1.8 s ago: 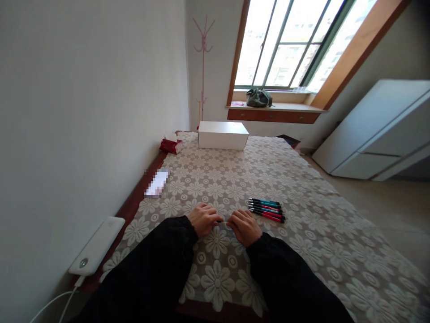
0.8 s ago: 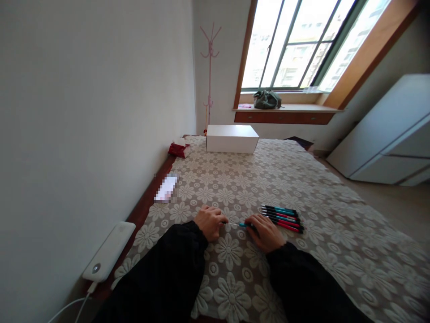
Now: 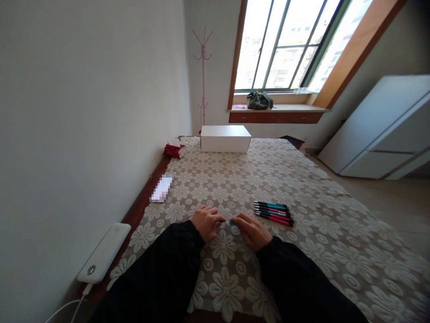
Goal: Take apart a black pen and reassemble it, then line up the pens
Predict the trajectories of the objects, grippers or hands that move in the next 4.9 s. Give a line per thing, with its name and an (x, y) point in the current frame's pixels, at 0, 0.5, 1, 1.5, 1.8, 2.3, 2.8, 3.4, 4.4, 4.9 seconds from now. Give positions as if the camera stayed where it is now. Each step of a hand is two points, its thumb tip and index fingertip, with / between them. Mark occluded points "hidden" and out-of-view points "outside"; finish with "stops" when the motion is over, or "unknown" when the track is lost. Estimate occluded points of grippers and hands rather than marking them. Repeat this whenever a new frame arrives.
left hand: (220, 226)/(224, 224) (217, 221)/(222, 219) (222, 226)/(227, 223) (225, 225)/(229, 221) (225, 226)/(231, 221) (226, 226)/(229, 222) (226, 227)/(226, 224) (227, 226)/(227, 225) (229, 228)/(229, 226) (227, 225)/(225, 229)

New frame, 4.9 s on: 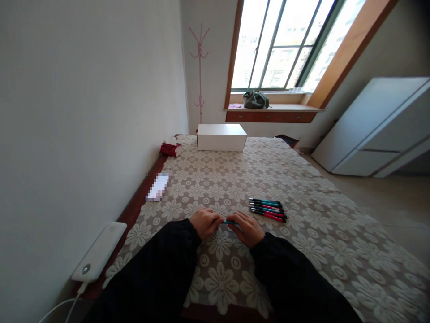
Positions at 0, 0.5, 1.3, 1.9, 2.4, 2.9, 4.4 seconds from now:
left hand: (223, 222)/(220, 226) (225, 226)/(224, 222) (226, 227)/(224, 224) (224, 221)/(223, 216) (223, 223)/(221, 221) (222, 220)/(220, 217) (220, 216)/(217, 222)

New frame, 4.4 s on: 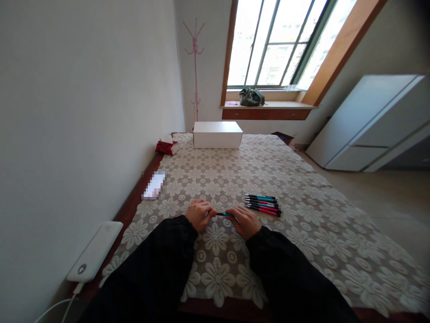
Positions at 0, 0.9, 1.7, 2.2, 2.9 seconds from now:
teal and black pen: (226, 214) (226, 214) (226, 215) (227, 220) (236, 209)
left hand: (216, 212)/(213, 218) (216, 211)/(215, 215) (214, 210)/(212, 210) (214, 211)/(214, 208) (213, 212)/(212, 213)
right hand: (227, 216)/(225, 216) (227, 216)/(224, 215) (227, 219)/(220, 215) (227, 223)/(239, 233) (242, 213)/(234, 208)

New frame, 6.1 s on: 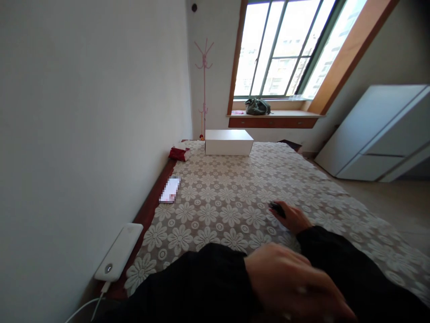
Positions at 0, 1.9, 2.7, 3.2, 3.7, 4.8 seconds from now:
bunch of colored pens: (277, 209) (232, 211) (239, 208) (239, 209) (239, 213) (236, 211)
left hand: (318, 284)/(315, 281) (247, 212)/(240, 215) (251, 220)/(245, 199) (251, 220)/(247, 209) (252, 220)/(247, 209) (247, 220)/(238, 197)
right hand: (273, 210)/(272, 206) (229, 220)/(227, 214) (232, 218)/(231, 219) unknown

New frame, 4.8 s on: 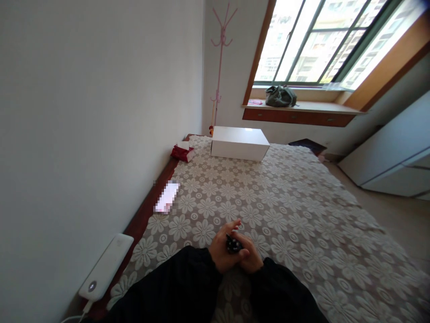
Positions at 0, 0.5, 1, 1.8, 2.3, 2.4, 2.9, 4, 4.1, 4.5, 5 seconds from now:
bunch of colored pens: (234, 244) (233, 241) (248, 230) (246, 231) (249, 231) (249, 233) (251, 234) (249, 231) (248, 231) (246, 224) (246, 223)
left hand: (247, 256)/(239, 222) (246, 254)/(238, 221) (204, 208)/(191, 191) (196, 203)/(192, 191) (197, 205)/(198, 195) (197, 206)/(199, 196) (198, 207)/(202, 201) (201, 210)/(205, 209) (201, 210)/(205, 209) (202, 213)/(206, 209) (221, 225)/(222, 211)
right hand: (228, 249)/(225, 243) (231, 245)/(226, 235) (254, 237)/(246, 231) (252, 236)/(243, 227) (254, 239)/(244, 217) (251, 241)/(243, 217) (239, 245)/(246, 219) (250, 247)/(248, 221) (253, 244)/(249, 223) (246, 236)/(247, 215) (244, 235)/(244, 214)

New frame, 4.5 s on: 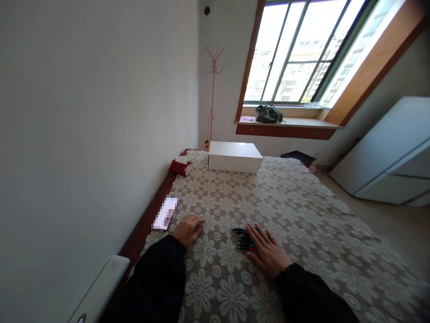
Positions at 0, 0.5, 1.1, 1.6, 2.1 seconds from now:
left hand: (202, 228)/(206, 224) (222, 241)/(222, 226) (232, 252)/(227, 227) (234, 253)/(229, 229) (231, 250)/(230, 230)
right hand: (248, 252)/(247, 228) (245, 251)/(244, 228) (259, 236)/(259, 222) (267, 233)/(264, 220) unknown

